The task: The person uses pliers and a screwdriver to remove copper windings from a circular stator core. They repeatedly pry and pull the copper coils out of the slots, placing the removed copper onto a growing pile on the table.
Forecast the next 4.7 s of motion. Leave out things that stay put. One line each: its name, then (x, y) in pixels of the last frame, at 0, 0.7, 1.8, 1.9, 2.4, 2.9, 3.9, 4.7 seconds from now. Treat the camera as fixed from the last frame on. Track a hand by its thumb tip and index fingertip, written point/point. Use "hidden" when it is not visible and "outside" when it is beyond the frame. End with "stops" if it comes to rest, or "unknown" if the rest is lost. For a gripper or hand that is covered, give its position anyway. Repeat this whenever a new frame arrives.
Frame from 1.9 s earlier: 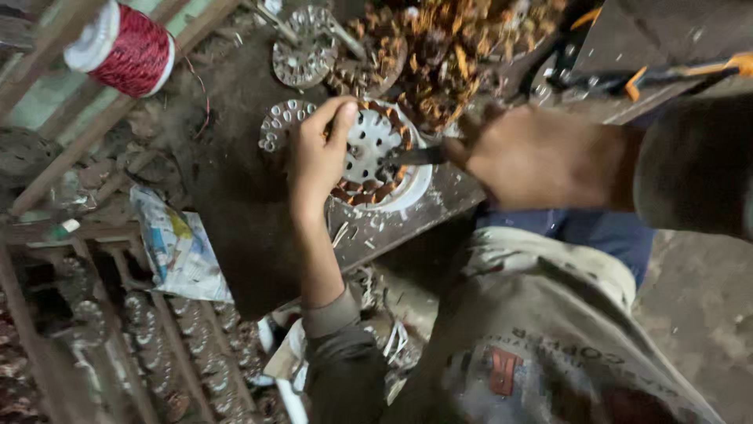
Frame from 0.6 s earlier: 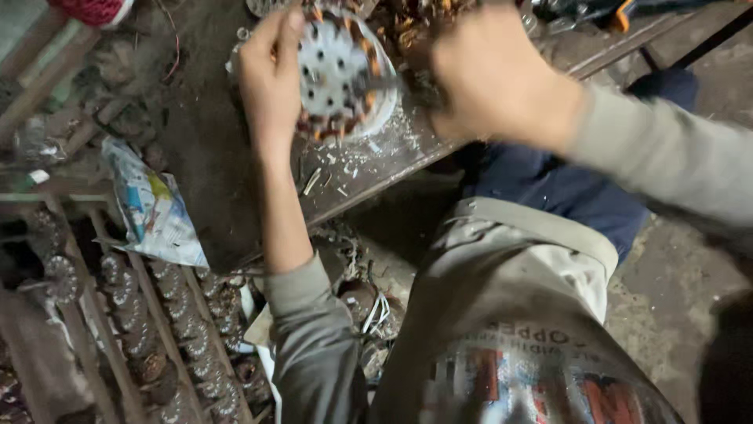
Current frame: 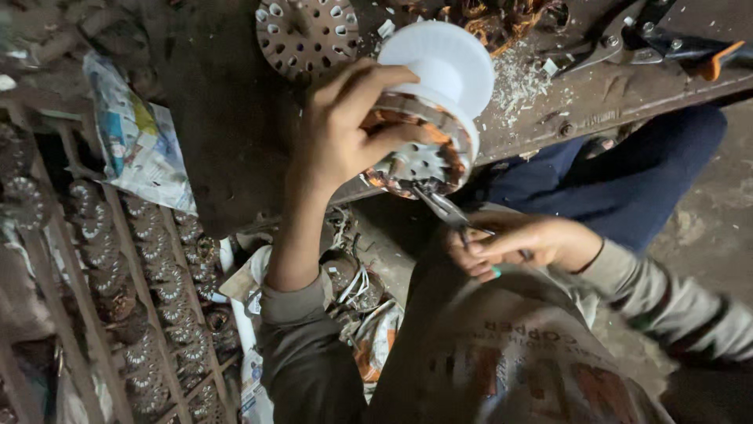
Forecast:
round stator core with copper windings: (411, 151) (417, 61) (388, 49) (393, 43) outside (230, 122) (305, 132) (421, 141)
green-handled needle-nose pliers: (454, 219) (491, 152) (528, 143) (528, 140) (522, 136) (485, 127) (447, 31) (487, 78)
white plastic spool: (433, 85) (452, 80) (422, 95) (422, 95) (422, 95) (364, 72) (378, 85) (396, 50)
left hand: (426, 134)/(403, 73) outside (423, 59)/outside (414, 124)/outside (375, 91)/outside (259, 163)/(191, 91) (266, 190)/(280, 162) (369, 193)/(384, 114)
right hand: (471, 254)/(474, 260) (464, 175)/(497, 200) (514, 153)/(497, 161) (518, 151)/(501, 159) (514, 163)/(507, 156) (471, 148)/(501, 132) (415, 66)/(441, 21) (513, 80)/(495, 103)

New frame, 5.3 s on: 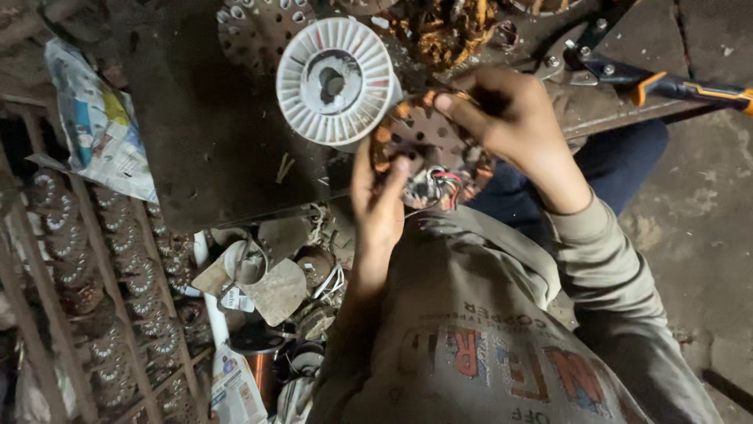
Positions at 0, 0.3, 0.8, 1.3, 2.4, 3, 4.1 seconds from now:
round stator core with copper windings: (431, 151) (425, 112) (426, 120) (419, 91) (416, 100) (421, 99) (407, 77)
green-handled needle-nose pliers: (471, 85) (489, 81) stops
black and orange snips: (612, 65) (612, 65) (623, 65) outside (498, 220) (521, 246) (451, 209)
left hand: (404, 167)/(381, 129) (397, 132)/(373, 104) (389, 128)/(375, 112) (393, 133)/(355, 109) (405, 98)/(391, 53) (424, 112)/(421, 94) (400, 97)/(403, 85)
right hand: (443, 107)/(456, 104) (589, 82)/(649, 61) (647, 118)/(674, 104) outside/(751, 131) (492, 271)/(500, 266) (531, 304)/(532, 286) (445, 256)/(454, 232)

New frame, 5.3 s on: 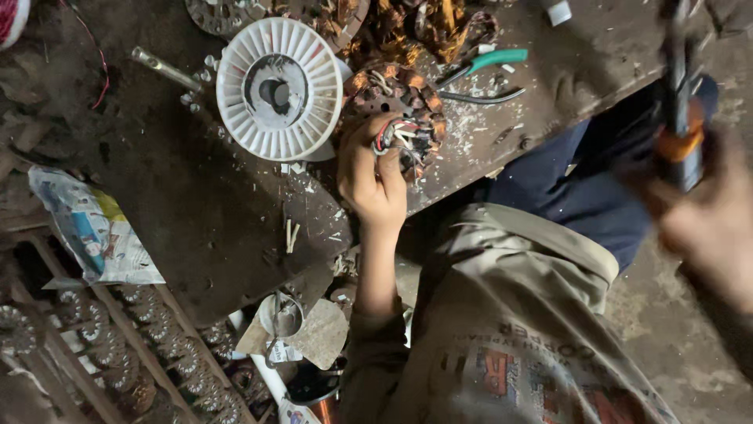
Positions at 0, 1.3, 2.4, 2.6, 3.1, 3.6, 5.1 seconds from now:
round stator core with copper windings: (393, 118) (393, 133) (438, 139) (419, 116) (235, 50) (266, 88) (278, 117)
green-handled needle-nose pliers: (473, 77) (473, 77) (473, 77) hidden hidden hidden (526, 22)
black and orange snips: (678, 100) outside stops
left hand: (392, 137)/(389, 124) (382, 164)/(382, 140) (363, 139)/(363, 124) (336, 118)/(344, 84) (190, 139)/(227, 123) (208, 128)/(177, 130) (346, 153)/(235, 46)
right hand: (627, 175)/(662, 143) (455, 121)/(466, 95) (483, 109)/(484, 81) (442, 70)/(437, 45) outside outside (549, 75)/(573, 65)

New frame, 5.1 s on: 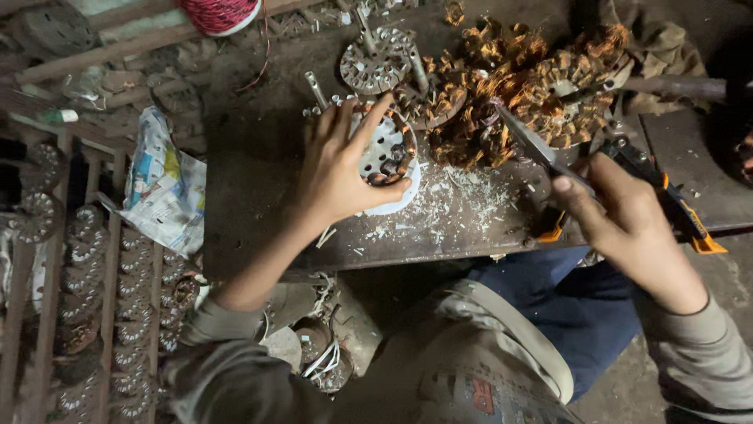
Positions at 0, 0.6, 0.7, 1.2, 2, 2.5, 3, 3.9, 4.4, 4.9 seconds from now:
green-handled needle-nose pliers: (551, 159) (481, 171) (475, 165) (465, 162) (450, 187) (441, 191) (488, 116) (442, 175) (442, 198) (431, 188)
left hand: (406, 187)/(385, 95) (407, 196)/(383, 107) (408, 195)/(383, 107) (405, 194)/(380, 110) (397, 192)/(383, 111) (397, 192)/(388, 107) (398, 190)/(382, 109) (410, 187)/(372, 120) stops
right hand: (555, 188)/(571, 191) (528, 200)/(507, 176) (538, 199)/(531, 174) (527, 189)/(545, 188) (478, 191)/(472, 201) (457, 198)/(452, 219) (498, 165)/(510, 149) (492, 197)/(461, 172) (467, 228)/(456, 211) (468, 225)/(439, 192)

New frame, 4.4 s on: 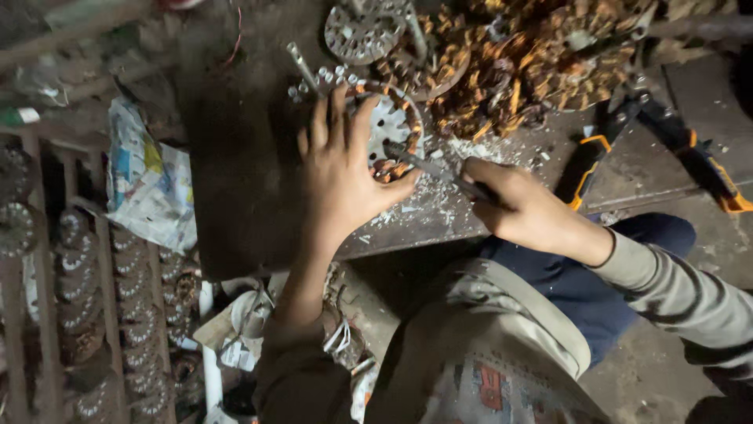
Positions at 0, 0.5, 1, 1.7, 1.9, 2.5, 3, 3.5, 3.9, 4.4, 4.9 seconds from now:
round stator core with copper windings: (376, 134) (375, 128) (374, 140) (369, 140) (368, 145) (367, 143) (368, 138) (365, 144) (367, 135) (368, 145) (369, 146)
green-handled needle-nose pliers: (453, 180) (436, 168) (442, 162) (506, 140) (473, 172) (436, 192) (437, 169) (427, 176) (488, 110) (460, 164) (437, 176)
left hand: (411, 175)/(368, 97) (408, 172)/(370, 92) (408, 171)/(365, 99) (393, 190)/(363, 110) (399, 197)/(355, 104) (395, 188)/(373, 119) (398, 182)/(371, 121) (392, 181)/(372, 119) (410, 165)/(362, 114) (396, 192)/(363, 118) (395, 185)/(362, 128)
right hand: (481, 210)/(468, 192) (481, 205)/(446, 171) (476, 197)/(474, 173) (523, 165)/(502, 165) (521, 196)/(491, 178) (461, 219)/(451, 203) (458, 208)/(460, 191) (454, 203)/(442, 181) (476, 169)/(474, 152) (508, 193)/(476, 178) (460, 203)/(444, 168)

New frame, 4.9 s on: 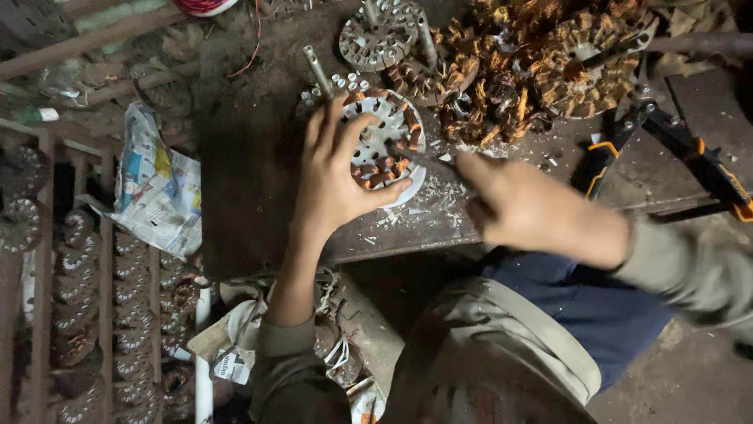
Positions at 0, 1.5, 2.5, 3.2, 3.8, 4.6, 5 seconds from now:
green-handled needle-nose pliers: (445, 170) (447, 166) (481, 147) (477, 163) (445, 177) (446, 182) (504, 126)
left hand: (402, 179)/(371, 119) (403, 179)/(380, 118) (407, 173)/(379, 115) (411, 180)/(385, 111) (410, 173)/(378, 113) (406, 172)/(377, 117) (424, 156)/(372, 111)
right hand: (467, 196)/(452, 162) (473, 202)/(460, 185) (494, 207)/(488, 190) (532, 187)/(491, 153) (462, 217)/(445, 208) (465, 217)/(464, 203) (498, 178)/(489, 161)

